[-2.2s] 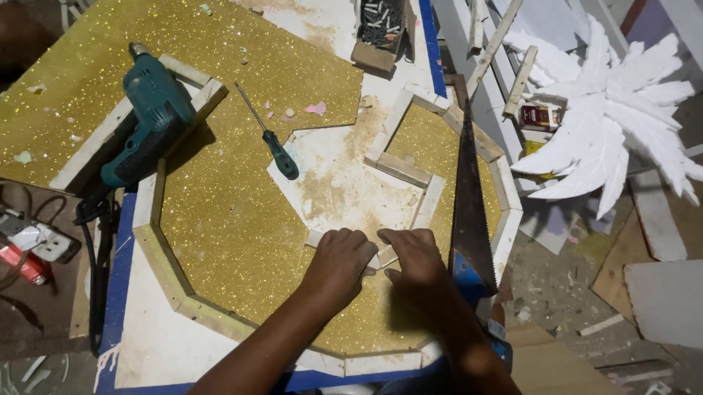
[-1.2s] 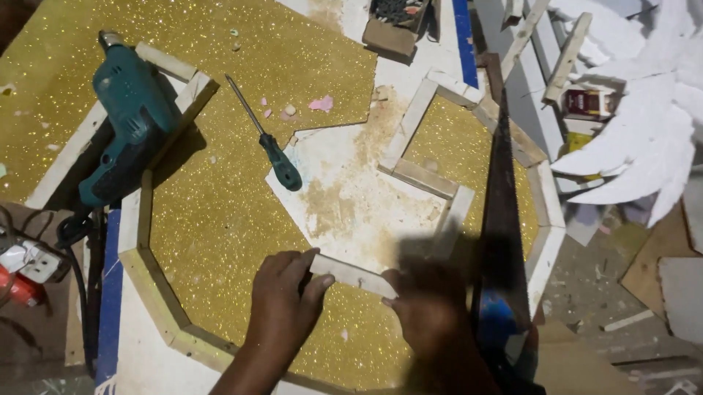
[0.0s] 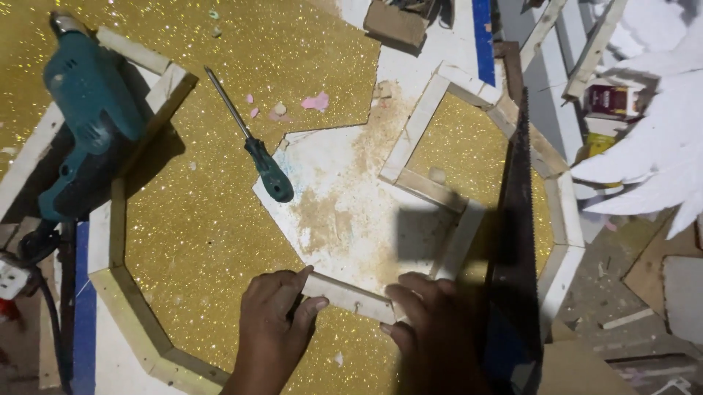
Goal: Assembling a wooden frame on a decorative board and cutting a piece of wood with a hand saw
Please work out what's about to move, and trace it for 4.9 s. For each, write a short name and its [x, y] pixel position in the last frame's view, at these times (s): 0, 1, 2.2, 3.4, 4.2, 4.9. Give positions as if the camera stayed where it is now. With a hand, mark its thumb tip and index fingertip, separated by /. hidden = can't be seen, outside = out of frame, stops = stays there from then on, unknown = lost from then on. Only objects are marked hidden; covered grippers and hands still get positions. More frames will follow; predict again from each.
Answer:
left hand: [322, 299]/[312, 272] [317, 296]/[320, 278] [288, 314]/[302, 273] [285, 303]/[289, 295] [293, 332]/[280, 338] [271, 336]/[298, 299]
right hand: [386, 327]/[389, 291] [379, 322]/[382, 297] [379, 317]/[379, 297] [381, 314]/[380, 294] [382, 317]/[371, 309] [384, 316]/[372, 308]

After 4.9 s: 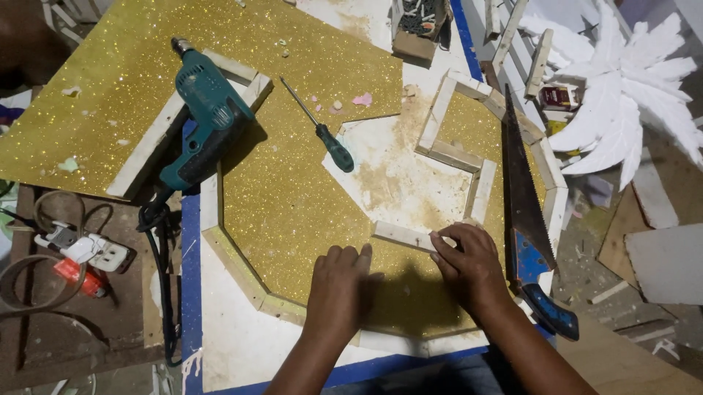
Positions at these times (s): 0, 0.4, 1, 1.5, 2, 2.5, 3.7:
left hand: [345, 283]/[367, 246] [375, 276]/[366, 256] [374, 275]/[366, 257] [375, 274]/[366, 256] [377, 273]/[366, 251] [391, 276]/[366, 231] [420, 246]/[412, 212]

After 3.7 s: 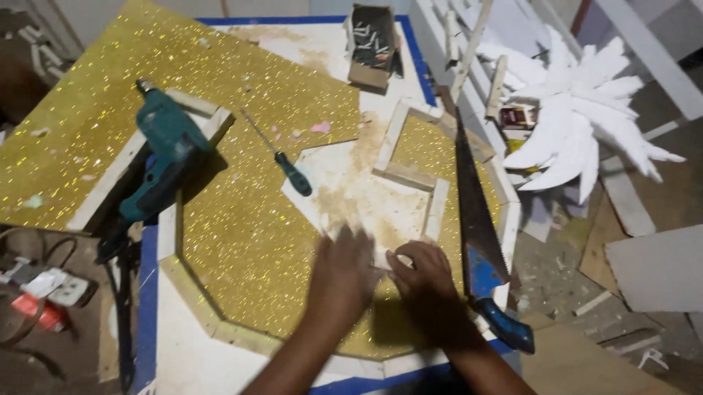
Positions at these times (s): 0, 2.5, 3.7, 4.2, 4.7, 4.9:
long wooden strip: [475, 38] [538, 22] [395, 189] [366, 177] [333, 165] [319, 159]
green-handled screwdriver: [279, 157] [279, 157] [276, 151] [316, 148] [351, 145] [351, 145]
left hand: [374, 267]/[364, 234] [382, 275]/[375, 259] [313, 182]/[289, 173] [323, 151]/[292, 130] [389, 211]/[365, 196] [371, 261]/[345, 236]
right hand: [393, 273]/[388, 257] [573, 132]/[561, 137] [404, 333]/[397, 295] unknown

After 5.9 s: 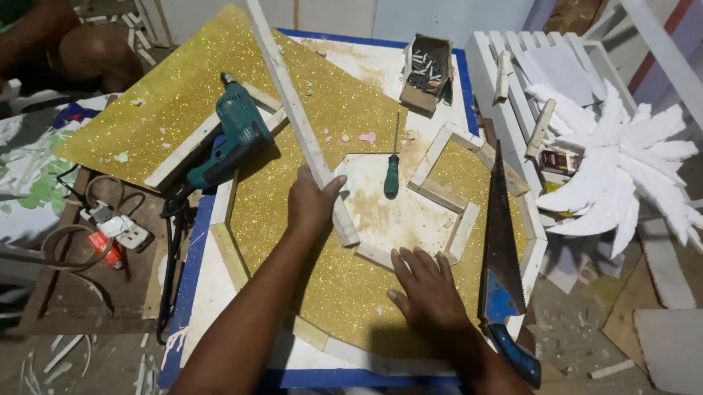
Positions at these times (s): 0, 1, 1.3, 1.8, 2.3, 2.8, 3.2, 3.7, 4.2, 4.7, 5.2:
long wooden strip: [297, 115] [294, 135] stops
left hand: [341, 179]/[319, 172] [323, 174]/[299, 161] [345, 200]/[318, 198] [333, 177]/[325, 183] [335, 177]/[326, 183] [334, 176]/[323, 183] [328, 174]/[317, 188] [311, 172]/[310, 195] [319, 179]/[311, 193] [321, 177]/[314, 189] [335, 185]/[316, 195]

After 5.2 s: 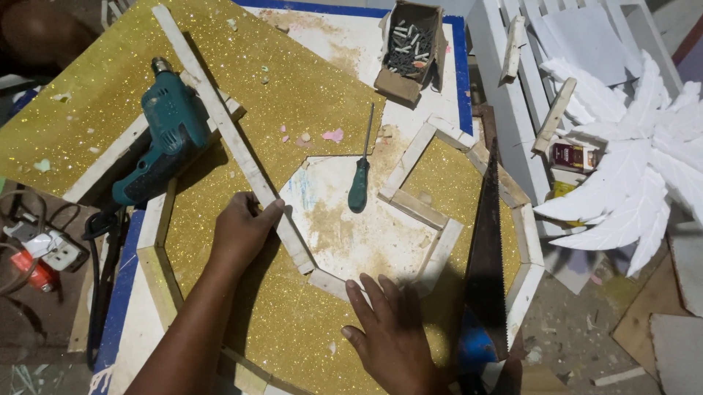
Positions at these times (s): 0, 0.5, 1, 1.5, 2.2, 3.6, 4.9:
left hand: [282, 202]/[262, 213] [278, 203]/[262, 212] [280, 204]/[262, 212] [278, 204]/[263, 209] [279, 207]/[261, 203] [302, 277]/[317, 271] [294, 277]/[321, 266]

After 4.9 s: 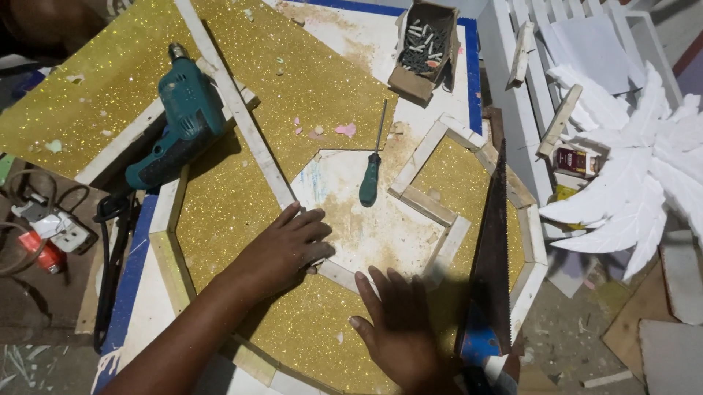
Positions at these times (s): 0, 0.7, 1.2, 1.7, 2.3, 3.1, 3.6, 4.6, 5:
left hand: [304, 264]/[331, 254] [305, 268]/[332, 260] [289, 250]/[293, 222] [297, 244]/[293, 217] [308, 248]/[297, 217] stops

